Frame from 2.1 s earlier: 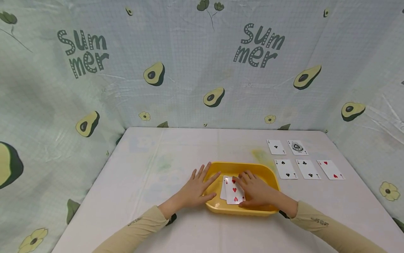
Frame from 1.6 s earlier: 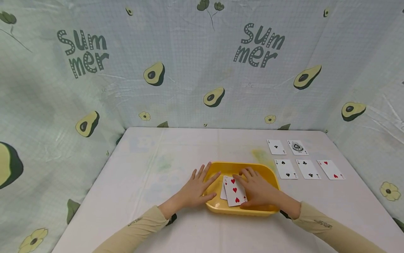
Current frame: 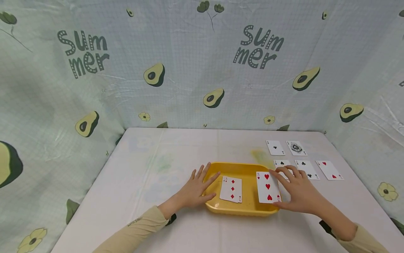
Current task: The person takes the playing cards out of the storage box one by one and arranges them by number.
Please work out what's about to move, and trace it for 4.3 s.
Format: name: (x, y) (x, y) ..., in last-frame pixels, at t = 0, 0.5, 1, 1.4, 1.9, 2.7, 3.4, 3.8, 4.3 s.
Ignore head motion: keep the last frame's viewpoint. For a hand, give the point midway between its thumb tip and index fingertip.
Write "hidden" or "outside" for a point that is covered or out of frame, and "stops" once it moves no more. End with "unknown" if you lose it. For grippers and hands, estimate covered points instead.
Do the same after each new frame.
three of hearts playing card: (268, 187) (281, 190) (293, 191) (297, 194) (298, 198) stops
right hand: (269, 188) (282, 191) (294, 194) (297, 196) (298, 200) (296, 202) (296, 201) (295, 197) (289, 191)

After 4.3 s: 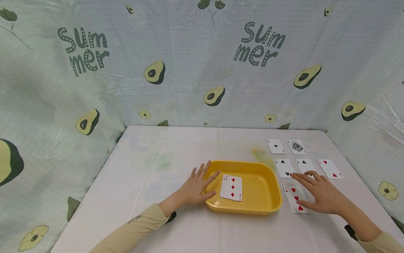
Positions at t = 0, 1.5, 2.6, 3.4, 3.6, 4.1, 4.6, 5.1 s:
three of diamonds playing card: (232, 187) (232, 187) (232, 187) (235, 189) (236, 189) (238, 188) (247, 185) (261, 185)
right hand: (290, 189) (236, 189) (227, 193) (233, 190) (233, 190) (235, 188) (245, 186) (260, 187)

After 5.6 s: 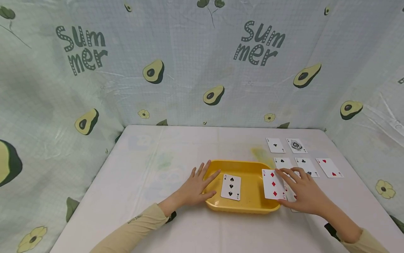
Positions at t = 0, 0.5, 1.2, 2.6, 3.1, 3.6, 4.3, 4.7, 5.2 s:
three of diamonds playing card: (274, 184) (288, 181) (311, 185) (320, 194) stops
right hand: (273, 186) (288, 185) (311, 188) (319, 195) (319, 195) (317, 190) (294, 183) (280, 181) (262, 178)

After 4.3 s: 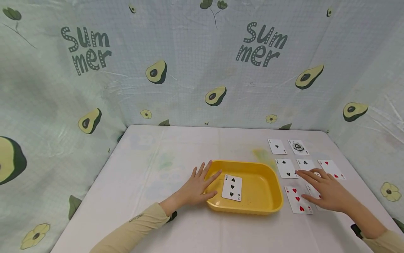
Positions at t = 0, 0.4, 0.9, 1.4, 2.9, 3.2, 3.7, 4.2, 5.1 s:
three of spades playing card: (232, 187) (232, 187) (232, 187) (232, 187) (235, 190) (236, 191) (239, 191) (242, 190) (252, 188)
right hand: (295, 185) (281, 182) (262, 179) (245, 184) (234, 198) (235, 199) (237, 199) (240, 193) (251, 188)

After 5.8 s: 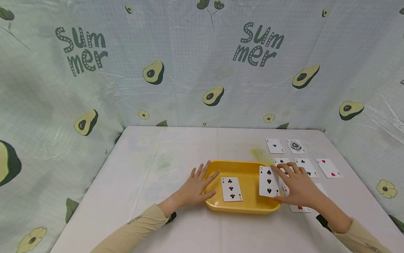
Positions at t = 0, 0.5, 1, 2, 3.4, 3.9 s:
three of spades playing card: (270, 181) (276, 180) (298, 183) (332, 190) (342, 194) (342, 193)
right hand: (269, 183) (277, 183) (300, 185) (332, 191) (342, 195) (341, 195)

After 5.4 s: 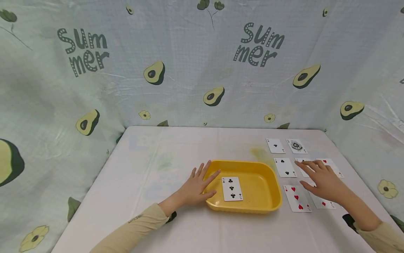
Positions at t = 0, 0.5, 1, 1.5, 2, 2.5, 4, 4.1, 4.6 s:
three of clubs playing card: (232, 188) (232, 188) (232, 188) (232, 188) (232, 188) (232, 189) (241, 190) (242, 189) (251, 184)
right hand: (295, 173) (272, 175) (254, 178) (239, 184) (231, 190) (231, 195) (237, 190) (239, 189) (250, 184)

